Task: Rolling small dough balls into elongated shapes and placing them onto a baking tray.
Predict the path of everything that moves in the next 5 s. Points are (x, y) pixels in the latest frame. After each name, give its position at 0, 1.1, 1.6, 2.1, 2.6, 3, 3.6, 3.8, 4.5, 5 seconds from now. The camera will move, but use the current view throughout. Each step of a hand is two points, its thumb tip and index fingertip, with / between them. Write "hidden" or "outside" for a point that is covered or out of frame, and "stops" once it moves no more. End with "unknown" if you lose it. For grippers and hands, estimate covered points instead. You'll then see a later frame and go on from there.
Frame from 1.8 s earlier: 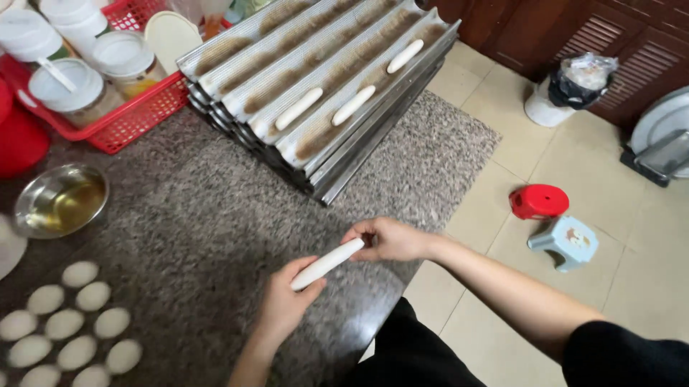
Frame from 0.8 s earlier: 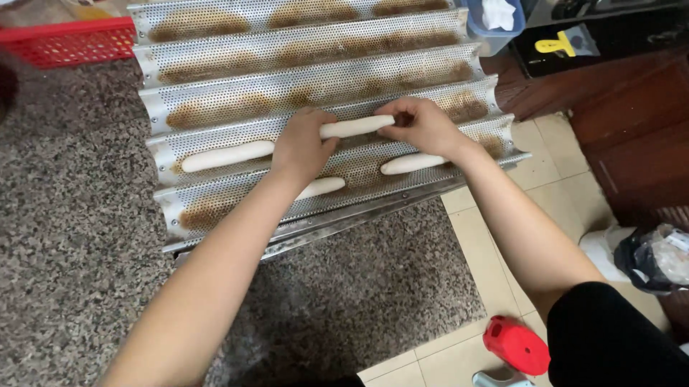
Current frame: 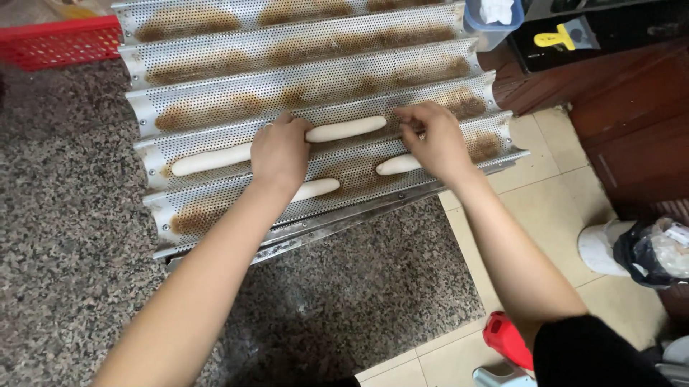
elongated white dough roll: (346, 129) (55, 322) stops
left hand: (303, 145)/(308, 133) outside outside outside outside outside outside outside outside outside
right hand: (403, 130)/(396, 116) outside outside outside outside outside outside outside outside outside

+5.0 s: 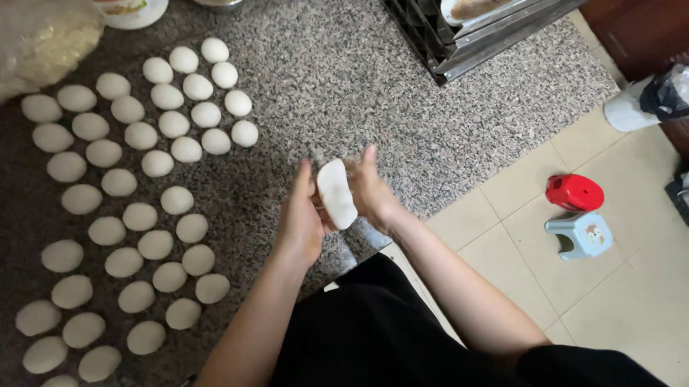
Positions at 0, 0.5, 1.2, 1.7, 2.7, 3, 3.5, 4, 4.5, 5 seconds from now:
small white dough piece: (337, 193) (334, 139) (331, 174) (320, 162) (319, 166) (321, 165) (323, 174) (331, 180) (325, 177) (323, 181)
left hand: (304, 159)/(334, 179) (297, 209)/(305, 211) (312, 168)/(309, 154) (332, 187)/(322, 163) (333, 199)/(321, 174) (330, 198)/(317, 172) (334, 207)/(324, 179) (330, 203)/(319, 172) (336, 212)/(326, 183) (335, 213)/(322, 180)
right hand: (377, 143)/(338, 163) (342, 152)/(332, 151) (344, 168)/(331, 157) (340, 182)/(327, 164) (341, 193)/(328, 173) (339, 189)/(326, 174) (342, 201)/(328, 176) (353, 180)/(331, 171) (346, 207)/(331, 184) (347, 204)/(328, 178)

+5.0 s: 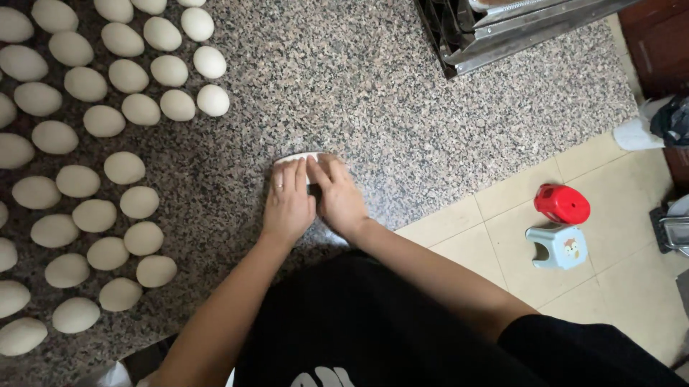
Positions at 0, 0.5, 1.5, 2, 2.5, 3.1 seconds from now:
small white dough piece: (300, 162) (306, 163) (303, 169) (311, 173) (307, 170) (317, 179)
left hand: (309, 197)/(302, 160) (308, 201)/(306, 170) (308, 201)/(303, 167) (316, 210)/(315, 181) (311, 205)/(308, 172) (316, 213)/(317, 190)
right hand: (322, 191)/(308, 159) (324, 196)/(312, 173) (329, 181)/(312, 170) (321, 208)/(316, 181) (324, 201)/(316, 169) (324, 204)/(320, 189)

